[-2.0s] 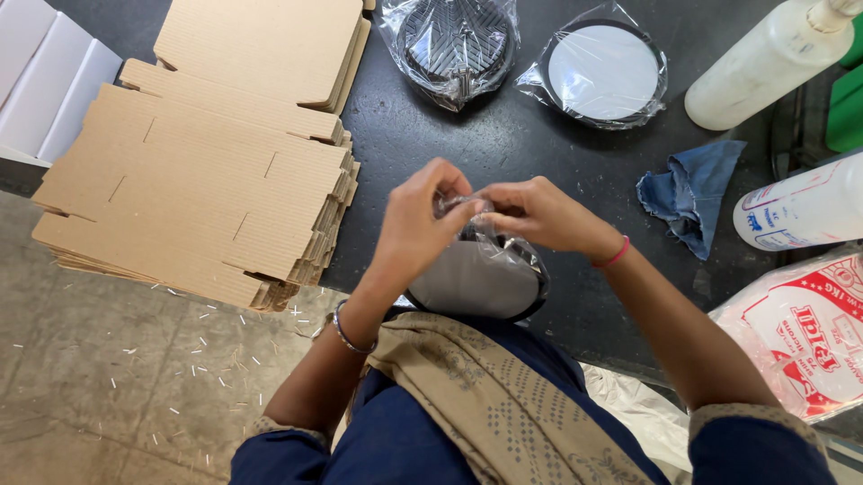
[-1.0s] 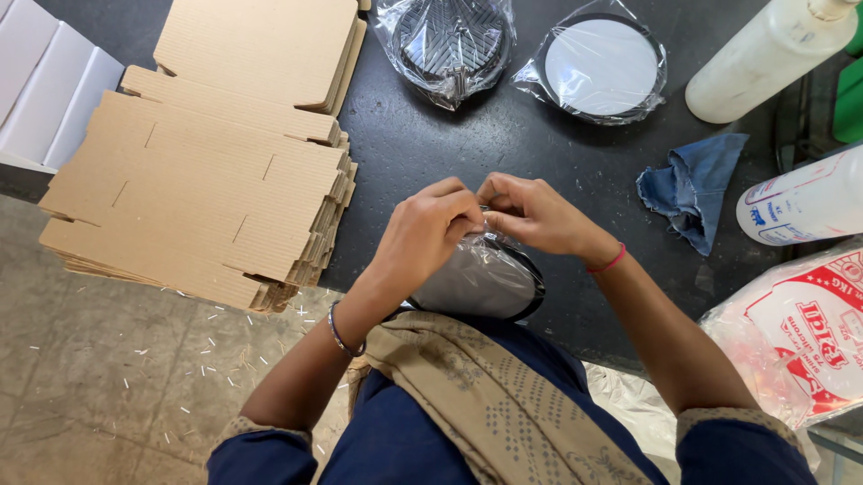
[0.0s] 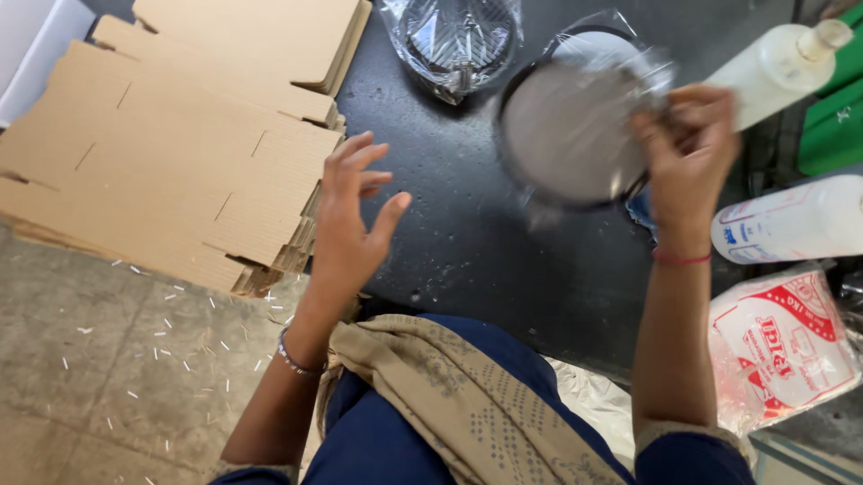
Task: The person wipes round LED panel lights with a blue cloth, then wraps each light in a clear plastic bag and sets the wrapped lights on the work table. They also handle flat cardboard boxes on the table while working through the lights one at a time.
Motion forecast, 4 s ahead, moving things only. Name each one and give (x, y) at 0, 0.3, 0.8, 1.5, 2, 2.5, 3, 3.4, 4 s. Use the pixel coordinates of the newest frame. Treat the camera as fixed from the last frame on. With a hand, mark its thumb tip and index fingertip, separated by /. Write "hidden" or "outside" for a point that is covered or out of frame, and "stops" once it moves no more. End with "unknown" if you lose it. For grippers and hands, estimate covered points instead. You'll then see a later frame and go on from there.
round LED light in clear plastic bag: (573, 132) (614, 54) (595, 73) (581, 80) stops
round black-rimmed LED light: hidden hidden hidden outside outside outside outside (498, 158) (436, 153)
left hand: (408, 196)/(386, 147) (361, 227)/(341, 187) (387, 215)/(376, 183) (415, 184)/(396, 156) (412, 200)/(398, 176) (415, 190)/(400, 164) (408, 178)/(391, 154) (401, 118)/(421, 120) (390, 145)/(381, 131)
right hand: (622, 124)/(653, 110) (600, 92)/(606, 85) (581, 130)/(584, 124) outside outside outside outside (531, 186)/(528, 180) (470, 176)/(488, 172)

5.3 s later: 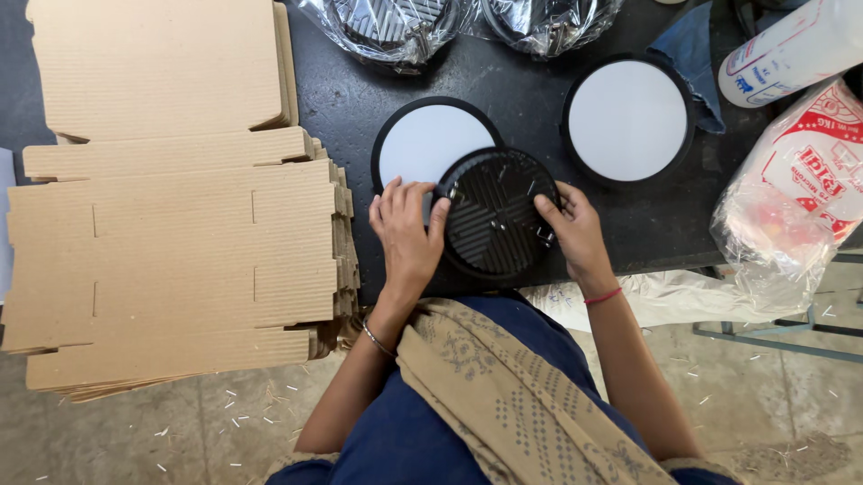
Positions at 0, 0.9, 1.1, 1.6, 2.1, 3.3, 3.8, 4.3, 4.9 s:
round black-rimmed LED light: (495, 213) (528, 226) (536, 225) (536, 225) (536, 225) (536, 225) (536, 225) (536, 225) (538, 217)
round grey-rimmed LED light: (436, 155) (417, 122) (428, 123) stops
blue cloth: (692, 57) (692, 57) (692, 57) (684, 45) outside outside outside outside (535, 246)
white bottle with blue printed label: (789, 51) (789, 51) (789, 51) (789, 51) (789, 51) outside outside (771, 34) (780, 35)
left hand: (442, 200)/(423, 182) (410, 190)/(417, 162) (446, 194)/(446, 170) (473, 236)/(470, 219) (485, 226)/(484, 208) (429, 227)/(428, 213) (448, 261)/(447, 247) (453, 258)/(439, 238) (494, 256)/(471, 215)
right hand: (544, 198)/(544, 184) (549, 287)/(534, 269) (603, 215)/(600, 209) (670, 57)/(677, 54) outside outside outside outside (537, 259)/(525, 221)

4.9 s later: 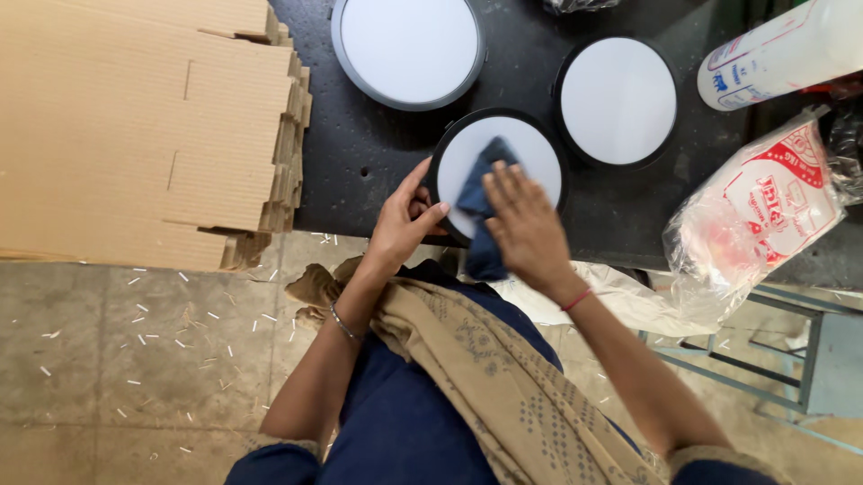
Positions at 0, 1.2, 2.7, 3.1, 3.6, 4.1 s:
blue cloth: (487, 202) (444, 216) (617, 200) (597, 132) (667, 86) (600, 52)
left hand: (445, 208)/(431, 160) (415, 185)/(425, 165) (476, 132)/(475, 100) (555, 106)/(573, 77) (550, 110)/(567, 63) (546, 115)/(560, 76)
right hand: (487, 221)/(485, 177) (467, 235)/(436, 214) (623, 217)/(629, 183) (607, 159)/(593, 120) (651, 93)/(676, 54) (600, 85)/(601, 45)

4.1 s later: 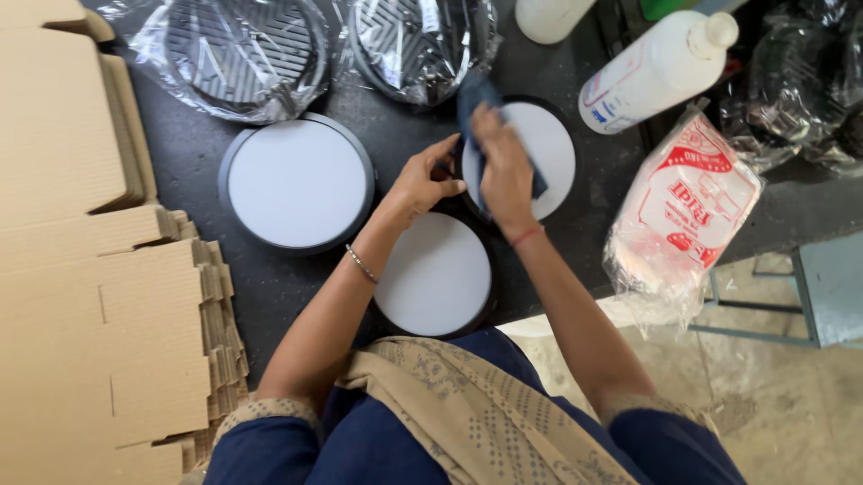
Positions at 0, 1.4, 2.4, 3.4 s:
round black-rimmed LED light: (519, 159) (518, 157) (517, 159) (489, 186)
blue cloth: (485, 128) (459, 173) (560, 177) (280, 228)
left hand: (462, 189)/(462, 148) (455, 182)/(458, 147) (459, 153)/(460, 120) (306, 231)/(262, 210)
right hand: (498, 154)/(484, 122) (488, 192)/(470, 181) (565, 205)/(558, 194) (316, 237)/(286, 234)

